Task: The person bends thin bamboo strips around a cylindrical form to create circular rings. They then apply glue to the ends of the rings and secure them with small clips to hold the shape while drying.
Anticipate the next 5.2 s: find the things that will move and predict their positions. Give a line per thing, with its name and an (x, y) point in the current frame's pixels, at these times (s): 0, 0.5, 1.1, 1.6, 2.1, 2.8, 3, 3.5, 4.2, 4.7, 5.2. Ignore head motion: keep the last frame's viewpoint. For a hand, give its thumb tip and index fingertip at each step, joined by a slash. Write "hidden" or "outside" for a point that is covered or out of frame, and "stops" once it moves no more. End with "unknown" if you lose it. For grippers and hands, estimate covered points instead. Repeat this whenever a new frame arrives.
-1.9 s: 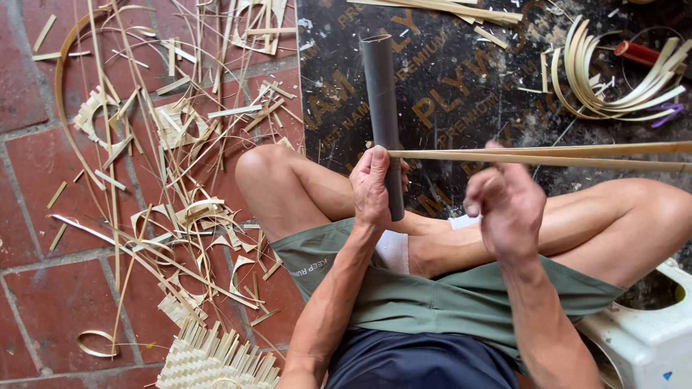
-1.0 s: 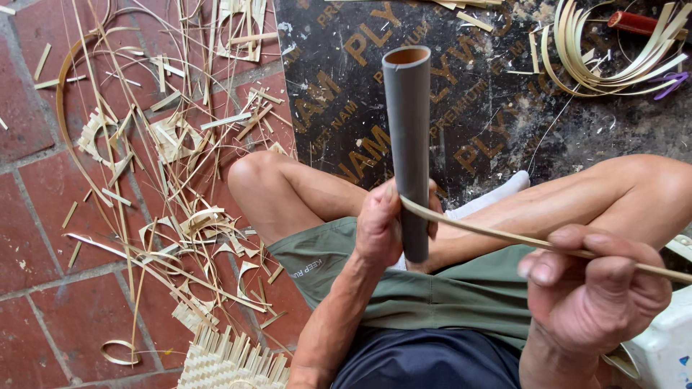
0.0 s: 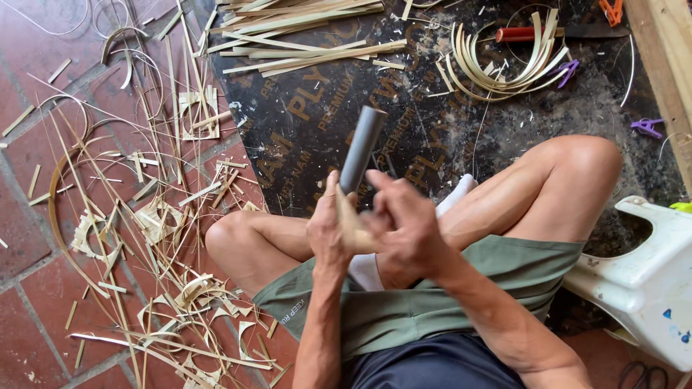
gray plastic pipe: (353, 173) (377, 172) (386, 248) (371, 184) (331, 168) (373, 205) (383, 230) (361, 279) (358, 271) (322, 182) (339, 195)
small bunch of bamboo strips: (353, 225) (423, 199) (390, 289) (364, 208) (348, 173) (371, 208) (381, 239) (363, 310) (360, 298) (354, 218) (473, 106)
left hand: (350, 195)/(332, 175) (362, 201)/(364, 177) (366, 273)/(384, 341) (361, 218)/(345, 186) (339, 187)/(328, 152) (355, 218)/(377, 220) (358, 239)/(405, 241) (364, 296)/(398, 334) (348, 267)/(390, 291) (300, 199)/(342, 203) (316, 194)/(356, 206)
right hand: (370, 206)/(377, 181) (457, 206)/(440, 197) (392, 220)/(353, 211) (403, 160)/(396, 167) (362, 184)/(372, 174) (399, 197)/(403, 201) (401, 220)/(406, 219) (365, 319)/(323, 265) (343, 283)/(318, 231) (380, 222)/(367, 203) (460, 105)/(463, 123)

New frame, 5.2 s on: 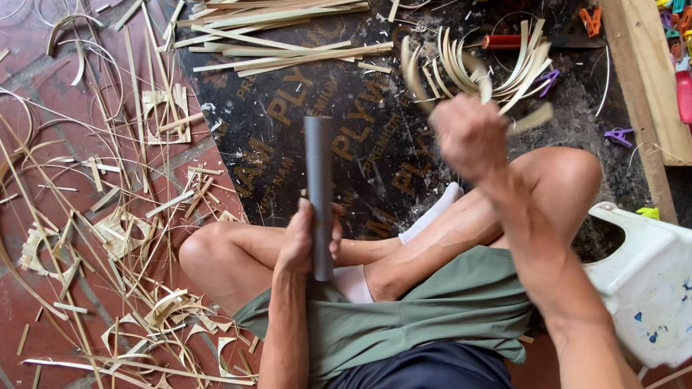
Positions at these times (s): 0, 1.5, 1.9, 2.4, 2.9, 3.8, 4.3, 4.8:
gray plastic pipe: (320, 199) (288, 173) (260, 172) (265, 175) (275, 176) (280, 179) (284, 177) (288, 176)
small bunch of bamboo strips: hidden (290, 29) (355, 122) (357, 185) (350, 192) (357, 210) (360, 222) (356, 230)
left hand: (297, 199)/(338, 209) (272, 177)/(306, 170) (282, 172)/(281, 161) (301, 181)/(292, 175) (313, 182)/(304, 177) (316, 185)/(308, 180) (320, 187)/(313, 179) (324, 186)/(312, 181)
right hand: (442, 110)/(445, 127) (330, 41)/(325, 43) (388, 132)/(381, 132) (384, 195)/(382, 198) (368, 197)/(367, 192) (366, 215)/(354, 200) (361, 220)/(352, 202) (356, 232)/(355, 206)

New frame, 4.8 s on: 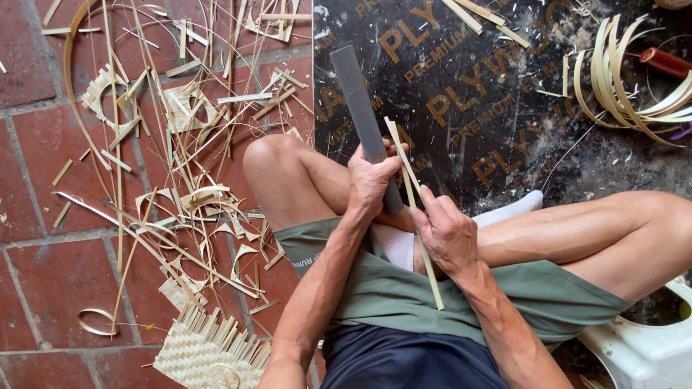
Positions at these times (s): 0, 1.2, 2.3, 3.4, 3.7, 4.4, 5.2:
gray plastic pipe: (368, 130) (391, 140) (427, 158) (441, 147) (453, 152) (456, 210) (498, 254)
small bunch of bamboo strips: (415, 211) (528, 140) (581, 224) (583, 218) (573, 246) (534, 323) (410, 214)
left hand: (400, 154)/(388, 144) (382, 141)/(400, 153) (416, 166)/(427, 183) (428, 159)/(453, 178) (432, 173)/(459, 178) (422, 224)/(461, 241) (453, 248)/(467, 267)
right hand: (414, 212)/(424, 187) (487, 152)/(488, 150) (460, 204)/(462, 184) (585, 212)/(562, 206) (609, 256)/(569, 241) (581, 347)/(566, 320) (418, 236)/(399, 209)

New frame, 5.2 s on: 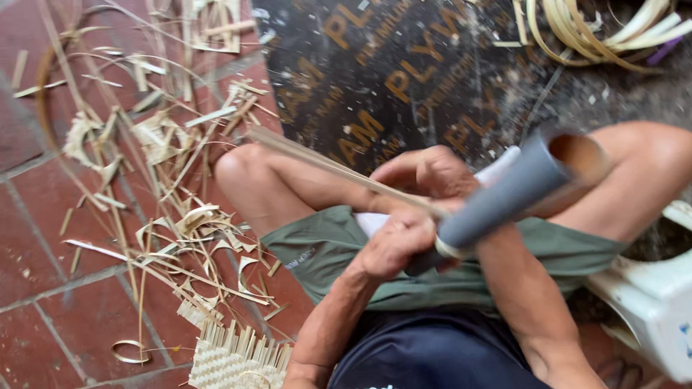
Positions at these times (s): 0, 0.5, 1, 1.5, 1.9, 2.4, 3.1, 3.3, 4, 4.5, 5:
gray plastic pipe: (481, 214) (403, 124) (427, 133) (416, 139) (438, 211) (454, 172) (388, 124) (393, 125) (419, 215) (399, 252) (383, 279)
small bunch of bamboo strips: (384, 191) (424, 177) (441, 202) (457, 200) (436, 261) (429, 213) (395, 134) (397, 138) (414, 233) (397, 284) (386, 304)
left hand: (433, 217)/(455, 233) (390, 152)/(378, 114) (411, 159)/(400, 120) (390, 173)/(394, 135) (430, 242)/(483, 253) (417, 200)/(437, 180) (389, 149)/(382, 112) (388, 151)/(378, 112) (402, 221)/(420, 275) (372, 284)/(403, 317) (339, 328)/(380, 344)
right hand: (391, 211)/(370, 189) (405, 183)/(421, 164) (430, 235)/(457, 214) (525, 237)/(514, 217) (471, 186)/(441, 173) (410, 144)/(394, 146) (426, 157)/(427, 164) (435, 157)/(431, 166) (426, 232)/(404, 177) (391, 273)/(377, 229) (387, 329)/(360, 288)

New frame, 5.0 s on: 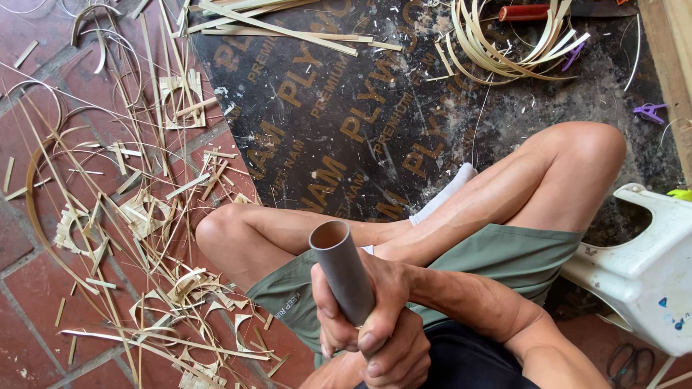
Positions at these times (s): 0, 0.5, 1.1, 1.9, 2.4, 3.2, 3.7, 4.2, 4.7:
gray plastic pipe: (357, 303) (351, 196) (380, 174) (396, 221) (188, 287) (197, 240) (208, 259) stops
small bunch of bamboo strips: (363, 326) (373, 221) (431, 177) (439, 132) (497, 22) hidden hidden hidden hidden
pile of curved bamboo strips: (508, 56) (508, 56) (508, 56) (508, 56) (510, 52) (480, 61) (460, 67) (452, 105) (452, 105)
single curved bamboo strip: hidden hidden hidden hidden hidden hidden hidden (389, 205) (414, 218)
left hand: (324, 359)/(365, 367) (336, 207)/(376, 223) (362, 180)/(395, 202) (375, 210)/(412, 235) (189, 294)/(216, 290) (221, 255)/(213, 260) (220, 267)/(193, 268) (329, 189)/(327, 171) (330, 201)/(325, 179)
right hand: (365, 350)/(333, 314) (423, 192)/(416, 121) (437, 192)/(439, 181) (431, 153)/(440, 151) (485, 37)/(490, 52) unknown

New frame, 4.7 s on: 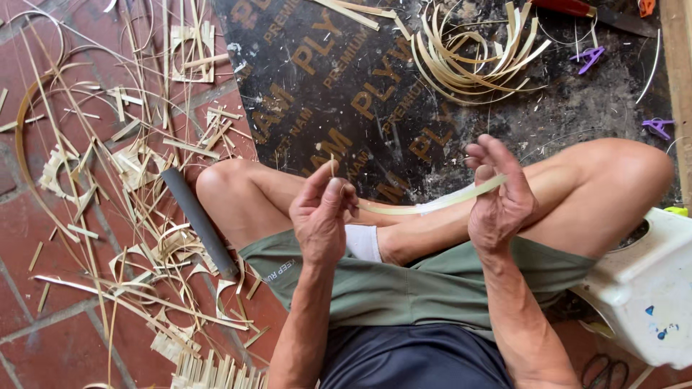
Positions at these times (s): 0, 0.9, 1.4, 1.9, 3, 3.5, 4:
single curved bamboo strip: (416, 209) (425, 249) (413, 250) (408, 208) (443, 200) (433, 193) (412, 198)
left hand: (333, 181)/(330, 159) (402, 266)/(403, 250) (399, 269)/(403, 260) (395, 236)/(396, 229) (425, 228)/(426, 221) (423, 224)/(423, 215) (413, 229)/(410, 215)
right hand: (489, 168)/(494, 151) (439, 265)/(442, 251) (431, 264)/(426, 248) (436, 224)/(437, 217) (445, 215)/(438, 224) (434, 219)/(437, 224) (415, 222)/(421, 224)

